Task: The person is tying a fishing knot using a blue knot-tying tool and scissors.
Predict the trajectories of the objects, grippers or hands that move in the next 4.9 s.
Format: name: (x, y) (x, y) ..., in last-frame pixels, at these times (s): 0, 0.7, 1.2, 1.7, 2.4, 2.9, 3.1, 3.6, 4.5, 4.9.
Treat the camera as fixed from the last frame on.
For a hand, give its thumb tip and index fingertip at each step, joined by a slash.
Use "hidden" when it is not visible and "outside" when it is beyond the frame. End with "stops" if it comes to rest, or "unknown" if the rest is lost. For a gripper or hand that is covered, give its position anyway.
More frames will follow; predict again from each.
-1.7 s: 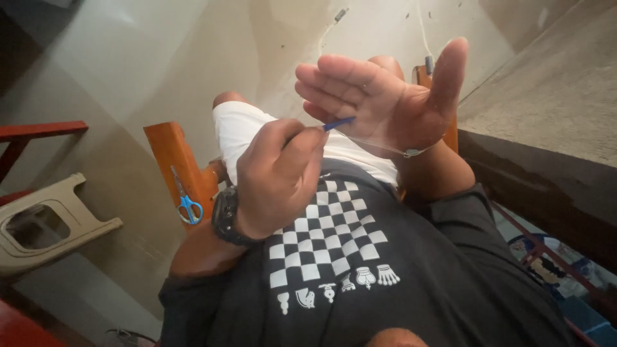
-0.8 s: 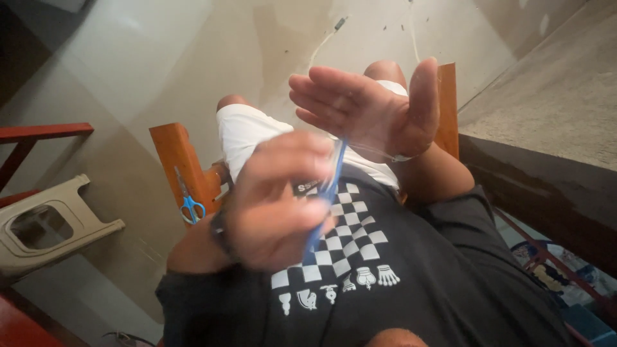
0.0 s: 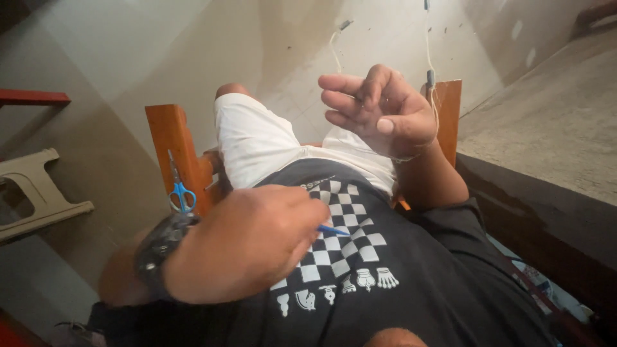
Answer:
blue knot-tying needle tool: (323, 229) (349, 247) (378, 245) (410, 236) (417, 237) (404, 236) (404, 239) (323, 156) (299, 94) (305, 119)
fishing line with white cord and sinkers: (407, 158) (402, 153) (405, 152) (404, 152) (405, 151) (409, 146) (410, 146) (413, 149) (406, 158) (404, 158)
left hand: (314, 235)/(305, 234) (342, 249)/(322, 248) (358, 243)/(348, 242) (386, 229)/(374, 230) (393, 229)/(379, 229) (384, 228)/(372, 228) (383, 232)/(377, 229) (326, 147)/(332, 151) (317, 76)/(317, 80) (316, 92)/(324, 97)
right hand: (375, 130)/(374, 109) (368, 139)/(365, 127) (367, 138)/(362, 133) (371, 136)/(362, 128) (367, 139)/(363, 135) (377, 136)/(364, 135) (384, 138)/(362, 135) (393, 143)/(369, 113) (365, 157)/(357, 148) (358, 154)/(355, 149)

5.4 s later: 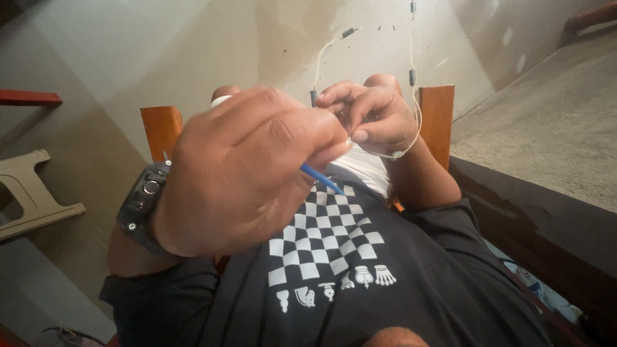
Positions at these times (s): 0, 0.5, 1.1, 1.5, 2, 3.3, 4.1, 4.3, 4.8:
blue knot-tying needle tool: (312, 173) (240, 136) (321, 123) (331, 127) (331, 124) (367, 135) (412, 167) (432, 212) (390, 269)
fishing line with white cord and sinkers: (397, 154) (404, 151) (407, 154) (404, 157) (408, 155) (412, 158) (413, 157) (412, 156) (405, 160)
left hand: (313, 124)/(332, 142) (247, 143)/(249, 141) (290, 117)/(305, 126) (317, 132)/(320, 127) (318, 126)/(318, 126) (357, 139)/(336, 133) (482, 238)/(463, 243) (481, 296)/(482, 281) (397, 246)/(399, 213)
right hand: (356, 139)/(351, 134) (363, 138)/(363, 134) (366, 144)/(364, 136) (361, 139)/(362, 138) (365, 143)/(363, 139) (369, 152)/(371, 147) (370, 147)/(364, 140) (367, 146)/(365, 138) (364, 142)/(363, 137)

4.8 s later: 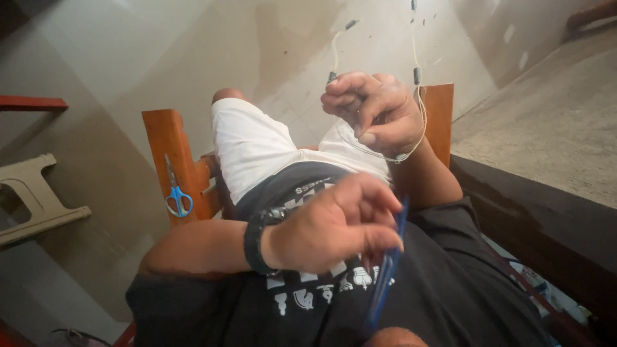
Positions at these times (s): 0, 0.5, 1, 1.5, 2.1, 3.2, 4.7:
blue knot-tying needle tool: (388, 265) (354, 222) (345, 204) (339, 209) (346, 190) (253, 191) (288, 212)
left hand: (394, 242)/(396, 209) (359, 203)/(359, 171) (353, 174)/(353, 154) (353, 174)/(350, 159) (354, 160)/(344, 155) (278, 195)/(276, 177) (305, 217)/(312, 218)

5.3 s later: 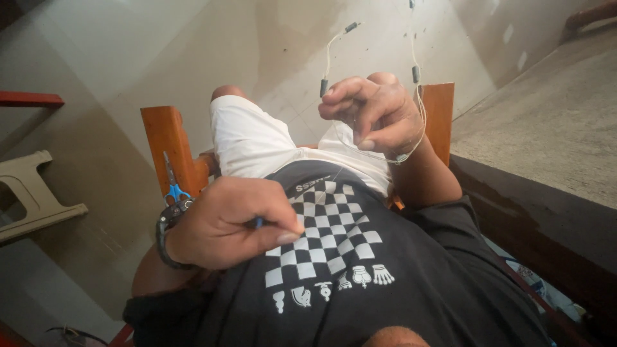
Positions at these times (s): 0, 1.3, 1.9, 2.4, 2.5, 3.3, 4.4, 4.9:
blue knot-tying needle tool: (258, 223) (318, 207) (309, 220) (312, 219) (316, 212) (305, 139) (356, 137) (325, 117)
fishing line with white cord and sinkers: (403, 157) (406, 155) (408, 154) (410, 154) (409, 155) (408, 160) (406, 162) (419, 152)
left hand: (292, 234)/(298, 229) (312, 206)/(308, 209) (313, 220)/(311, 226) (315, 223)/(315, 221) (319, 217)/(321, 214) (294, 145)/(305, 132) (344, 138)/(335, 136) (391, 160)/(406, 149)
right hand: (360, 144)/(356, 142) (364, 148)/(358, 141) (371, 151)/(361, 141) (378, 151)/(363, 143) (375, 150)/(364, 144) (366, 147)/(360, 143) (361, 150)/(364, 144) (362, 136)/(362, 127)

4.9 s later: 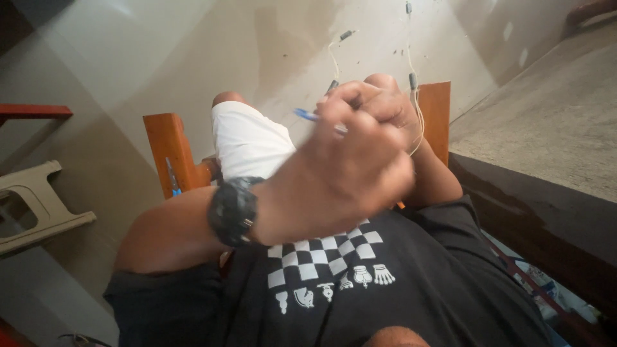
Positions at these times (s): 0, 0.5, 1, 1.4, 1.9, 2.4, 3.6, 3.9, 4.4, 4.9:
blue knot-tying needle tool: (316, 119) (424, 251) (351, 215) (350, 210) (301, 150) (143, 248) (281, 231) (292, 232) (245, 238) (254, 233)
fishing line with white cord and sinkers: (413, 152) (398, 159) (401, 160) (402, 159) (402, 159) (397, 157) (394, 160) (398, 159) (417, 151) (417, 151)
left hand: (381, 160)/(397, 149) (400, 243)/(425, 237) (352, 190)/(338, 150) (353, 179)/(346, 139) (295, 157)/(289, 151) (128, 268)/(132, 244) (289, 231)/(296, 227) (297, 232)/(306, 232) (276, 240)/(285, 235) (285, 237)/(290, 231)
right hand: (356, 137)/(356, 129) (358, 141)/(354, 137) (364, 144)/(359, 141) (366, 143)/(364, 140) (363, 146)/(359, 142) (357, 143)/(354, 139) (352, 144)/(349, 141) (357, 141)/(353, 137) (379, 145)/(355, 135) (381, 143)/(354, 137)

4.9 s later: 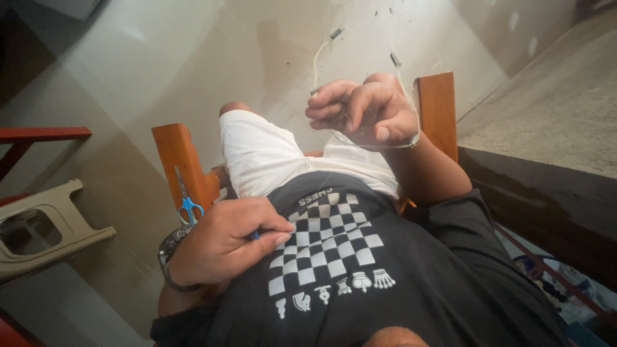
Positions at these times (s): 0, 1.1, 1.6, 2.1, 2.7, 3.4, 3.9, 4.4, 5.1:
blue knot-tying needle tool: (255, 234) (346, 136) (339, 142) (306, 200) (273, 257) (305, 308) (319, 213) (328, 193) (243, 137)
fishing line with white cord and sinkers: (413, 141) (409, 153) (396, 154) (396, 146) (402, 140) (401, 137) (398, 142) stops
left hand: (285, 237)/(291, 231) (345, 144)/(335, 140) (362, 150)/(356, 131) (302, 227)/(298, 221) (263, 249)/(276, 212) (326, 297)/(343, 272) (330, 190)/(329, 163) (335, 169)/(328, 145) (237, 142)/(213, 131)
right hand: (376, 135)/(349, 132) (376, 129)/(337, 126) (354, 147)/(330, 124) (353, 150)/(327, 112) (367, 139)/(338, 107) (364, 131)/(339, 101) (349, 131)/(343, 123) (347, 134)/(341, 128) (346, 143)/(336, 131)

